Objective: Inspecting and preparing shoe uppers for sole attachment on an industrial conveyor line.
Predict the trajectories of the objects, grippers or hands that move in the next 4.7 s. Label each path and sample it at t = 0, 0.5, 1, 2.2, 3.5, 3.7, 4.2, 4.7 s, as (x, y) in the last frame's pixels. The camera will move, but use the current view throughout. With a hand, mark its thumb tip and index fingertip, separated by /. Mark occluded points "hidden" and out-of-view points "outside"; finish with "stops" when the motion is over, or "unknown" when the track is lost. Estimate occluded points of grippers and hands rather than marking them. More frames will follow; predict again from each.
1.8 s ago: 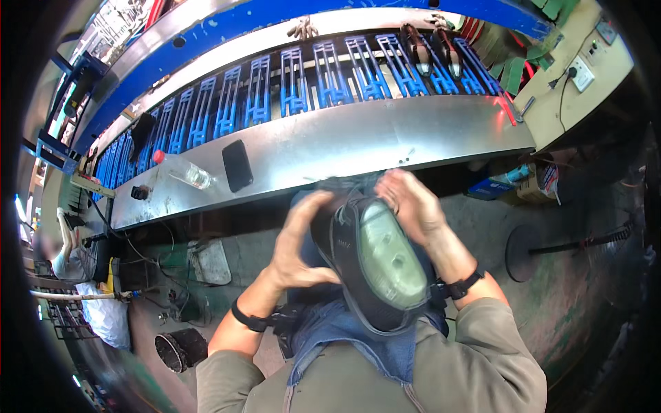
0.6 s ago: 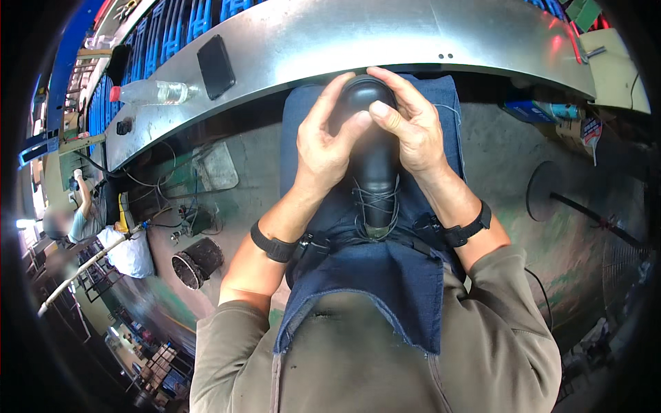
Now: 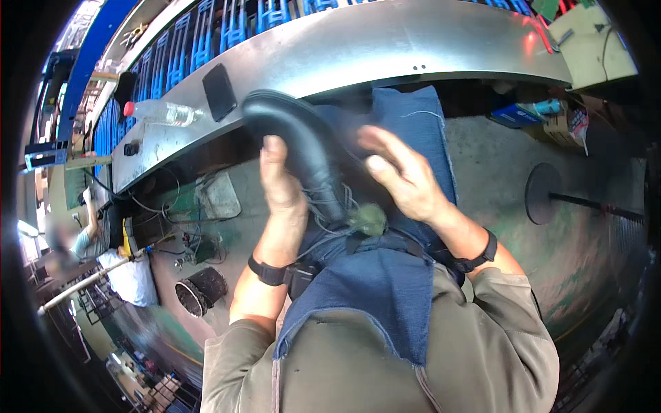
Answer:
black lace-up shoe on green last: (310, 160) (421, 173) (423, 153) (194, 7) hidden hidden hidden hidden
black lace-up shoe upper on green last: hidden hidden hidden outside (425, 12) (446, 15) (420, 198) (415, 198)
black rubber sole: hidden hidden hidden hidden (318, 81) (282, 168) (306, 181) (293, 184)
left hand: (267, 138)/(291, 123) (383, 211)/(392, 150) (404, 187)/(405, 133) (278, 28)/outside (401, 217)/(396, 214) (363, 223)/(351, 222) (250, 160)/(242, 152) (219, 150)/(251, 118)
right hand: (369, 164)/(367, 133) (470, 137)/(443, 142) (472, 119)/(445, 126) outside (450, 50)/(458, 22) outside (413, 133)/(411, 124) (456, 196)/(406, 202)

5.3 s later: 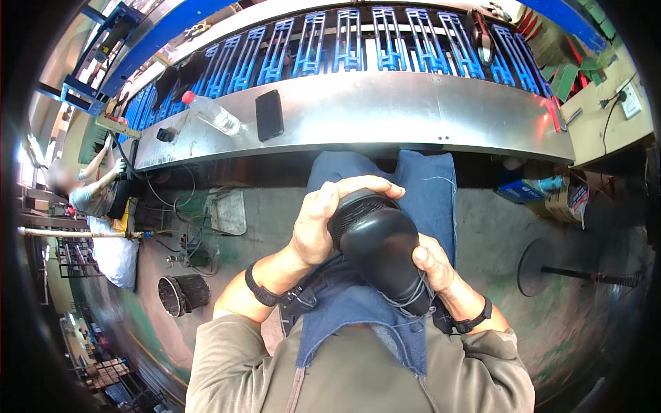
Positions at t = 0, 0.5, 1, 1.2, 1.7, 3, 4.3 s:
black lace-up shoe upper on green last: (386, 256) (389, 252) (385, 253) (388, 258) (402, 247) (366, 203) (353, 255)
black rubber sole: (356, 210) (363, 205) (363, 209) (367, 219) (391, 198) (363, 118) (368, 202)
left hand: (324, 183)/(386, 185) (334, 195)/(389, 186) (333, 200)/(390, 191) (336, 210)/(396, 198) (394, 246)/(388, 186) (370, 180)/(367, 147) (358, 190)/(347, 140)
right hand: (417, 247)/(384, 231) (416, 244)/(384, 232) (415, 246)/(381, 234) (419, 249)/(382, 238) (426, 242)/(389, 239) (390, 220)/(387, 201) (364, 226)/(368, 167)

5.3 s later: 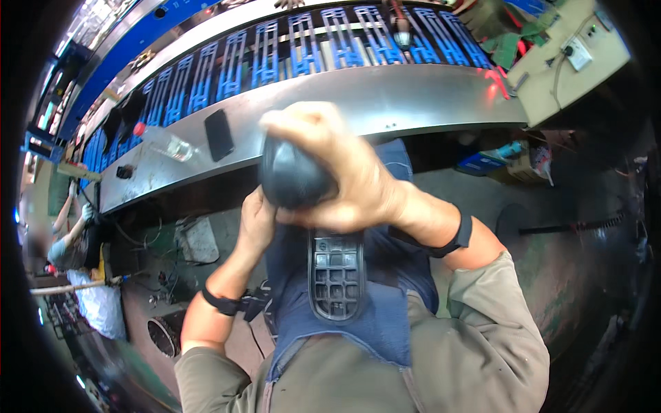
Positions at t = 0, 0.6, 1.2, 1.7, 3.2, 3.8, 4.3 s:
black lace-up shoe upper on green last: (294, 176) (325, 143) (331, 127) (337, 142) (323, 185) (311, 223) (382, 211)
black rubber sole: (337, 263) (342, 193) (340, 160) (348, 179) (320, 120) (309, 163) (380, 194)
left hand: (283, 195)/(290, 178) (342, 205)/(320, 171) (339, 173)/(325, 152) (342, 199)/(337, 150) (294, 172)/(287, 145) (296, 194)/(306, 182) (335, 245)/(344, 195)
right hand: (292, 207)/(270, 137) (347, 161)/(347, 135) (346, 166)/(349, 141) (357, 167)/(334, 149) (347, 249)/(354, 182) (317, 210)/(333, 175) (430, 201)/(411, 200)

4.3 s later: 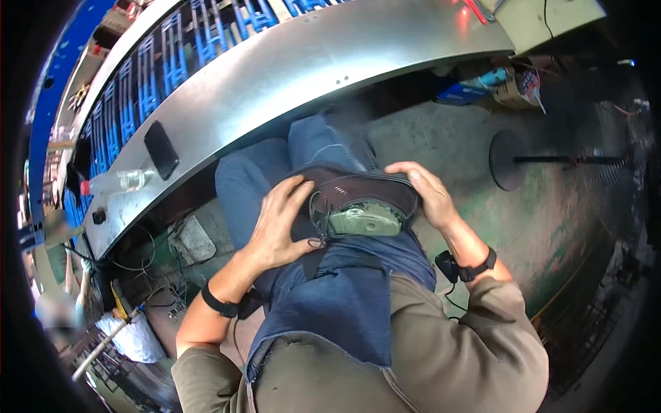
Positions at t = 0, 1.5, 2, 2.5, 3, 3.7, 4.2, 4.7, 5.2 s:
black lace-up shoe upper on green last: (356, 201) (154, 65) (131, 60) (131, 60) (131, 60) hidden hidden hidden hidden
black lace-up shoe upper on green last: hidden outside (326, 16) (335, 6) (336, 24) (338, 255) (346, 228) (287, 347) (267, 364)
black rubber sole: hidden hidden hidden hidden outside (265, 217) (213, 267) (230, 281) (237, 268)
left hand: (313, 239)/(308, 184) (190, 83)/(175, 70) unknown
right hand: (415, 173)/(392, 171) outside (375, 52)/(380, 29) (367, 53)/(377, 28) (377, 46)/(380, 23) (354, 151)/(355, 127) (393, 192)/(363, 192) (345, 263)/(304, 236) (348, 252)/(306, 230)

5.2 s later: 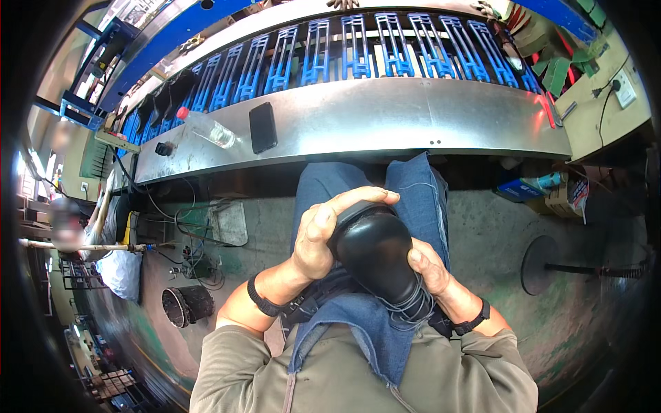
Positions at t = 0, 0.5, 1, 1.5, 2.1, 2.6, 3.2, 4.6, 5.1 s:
black lace-up shoe upper on green last: (380, 260) (381, 259) (384, 263) (396, 260) (431, 243) (424, 259) (344, 229) (333, 220) (380, 184)
black rubber sole: (356, 213) (359, 211) (369, 217) (385, 209) (422, 198) (416, 203) (369, 179) (359, 273) (379, 225)
left hand: (319, 205)/(382, 193) (319, 207)/(384, 195) (328, 218)/(390, 199) (385, 259)/(376, 194) (430, 253)/(410, 176) (427, 254)/(420, 178) (332, 190)/(357, 182) (311, 168)/(341, 175) (381, 236)/(371, 198)
right hand: (414, 252)/(377, 236) (414, 250)/(378, 236) (415, 253)/(377, 239) (418, 250)/(379, 240) (445, 220)/(407, 210) (435, 228)/(406, 213) (381, 246)/(390, 237) (340, 243)/(331, 188) (378, 191)/(386, 159)

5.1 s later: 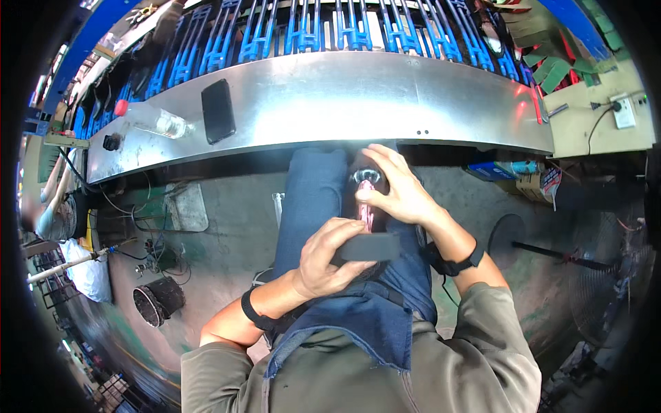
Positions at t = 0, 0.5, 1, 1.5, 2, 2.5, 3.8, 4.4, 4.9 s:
black lace-up shoe upper on green last: (366, 191) (366, 158) (372, 169) (390, 243) (419, 275) (371, 254) (319, 231) (403, 265) (428, 150)
black rubber sole: (369, 249) (369, 185) (372, 198) (387, 269) (403, 344) (377, 206) (310, 166) (416, 243) hidden
left hand: (369, 256)/(360, 218) (368, 197)/(358, 170) (376, 204)/(374, 168) (388, 238)/(404, 209) (380, 270)/(401, 213) (376, 251)/(349, 191) (290, 201)/(308, 187) (355, 260)/(410, 236) (396, 184)/(402, 131)
right hand: (361, 196)/(369, 154) (374, 193)/(383, 166) (394, 180)/(382, 151) (416, 245)/(381, 229) (489, 214)/(458, 166) (382, 248)/(388, 181) (347, 248)/(354, 209) (440, 254)/(421, 245) (489, 135)/(451, 135)

